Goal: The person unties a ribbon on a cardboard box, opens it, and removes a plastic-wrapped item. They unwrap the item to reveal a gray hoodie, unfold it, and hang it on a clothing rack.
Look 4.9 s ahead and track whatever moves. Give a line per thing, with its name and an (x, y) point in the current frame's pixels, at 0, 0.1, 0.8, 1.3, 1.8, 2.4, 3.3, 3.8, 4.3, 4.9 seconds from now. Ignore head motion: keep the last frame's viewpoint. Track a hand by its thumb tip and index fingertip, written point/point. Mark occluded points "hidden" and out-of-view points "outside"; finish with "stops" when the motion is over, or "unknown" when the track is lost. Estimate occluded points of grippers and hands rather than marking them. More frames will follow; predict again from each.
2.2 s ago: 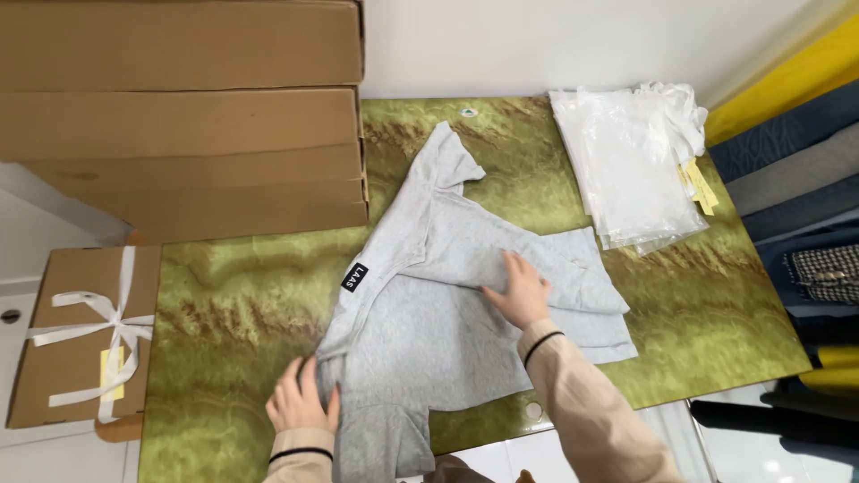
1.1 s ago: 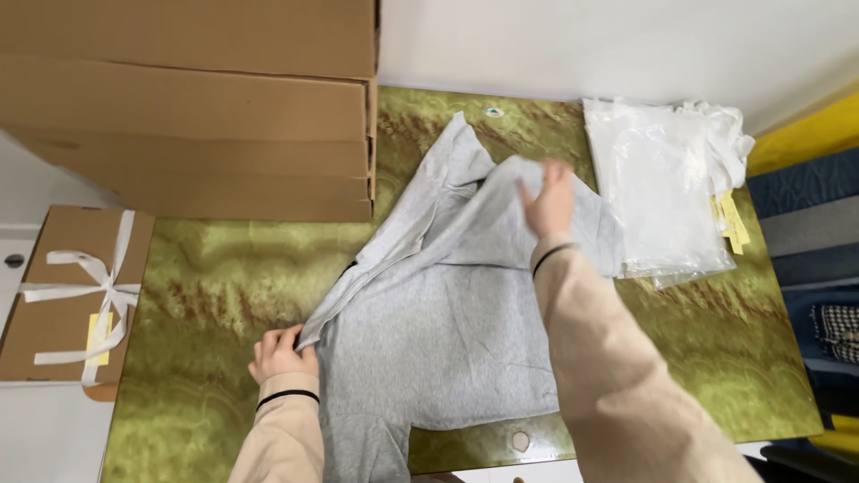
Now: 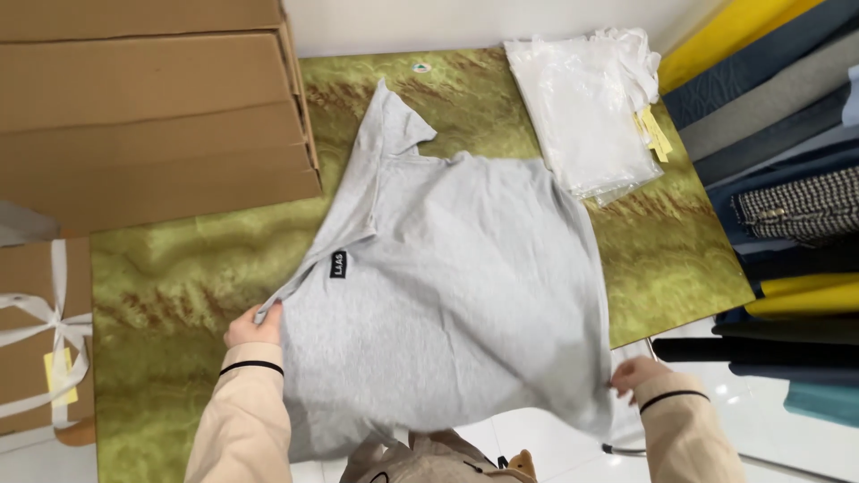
gray T-shirt with black label: (436, 288) (435, 290) (440, 294) (440, 348) (530, 407) outside outside outside outside outside
left hand: (281, 303)/(272, 309) (282, 310)/(273, 315) (289, 339)/(288, 342) (330, 357)/(333, 357) (411, 418)/(414, 414) outside outside outside outside outside
right hand: (608, 377)/(609, 378) (593, 361)/(594, 359) (355, 259)/(352, 254) (443, 286)/(442, 274) (599, 384)/(600, 379) outside outside outside outside outside

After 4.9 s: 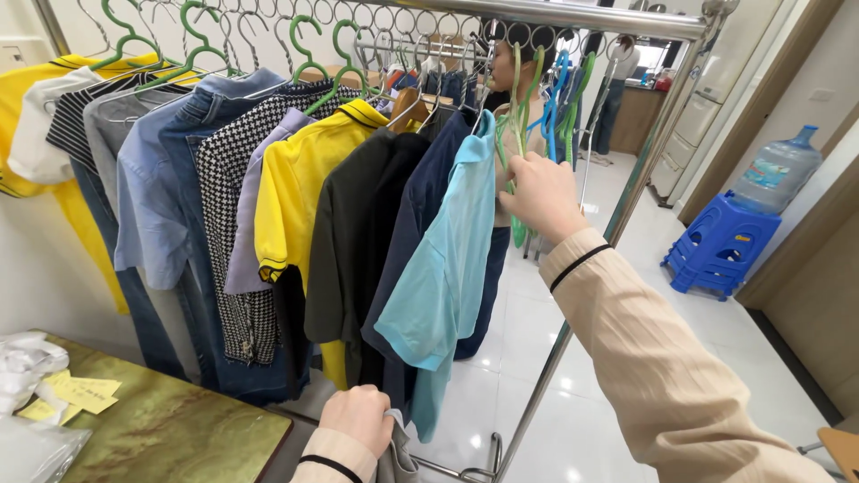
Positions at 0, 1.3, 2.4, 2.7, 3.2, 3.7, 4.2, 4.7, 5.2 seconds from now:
gray T-shirt with black label: (396, 456) (406, 439) (405, 418) (408, 427) (408, 475) outside outside outside outside
pale green plastic hanger: (517, 131) (517, 130) (516, 131) (508, 156) (522, 204) (523, 367) outside outside outside
left hand: (382, 416)/(375, 424) (393, 418)/(387, 427) (392, 413)/(389, 425) (395, 416)/(393, 426) (396, 421)/(391, 427) (363, 457)/(364, 457) outside outside outside
right hand: (507, 191)/(512, 187) (527, 165)/(535, 184) (529, 163)/(539, 182) (528, 171)/(539, 186) (529, 231)/(538, 252) (541, 452)/(530, 413) outside outside outside

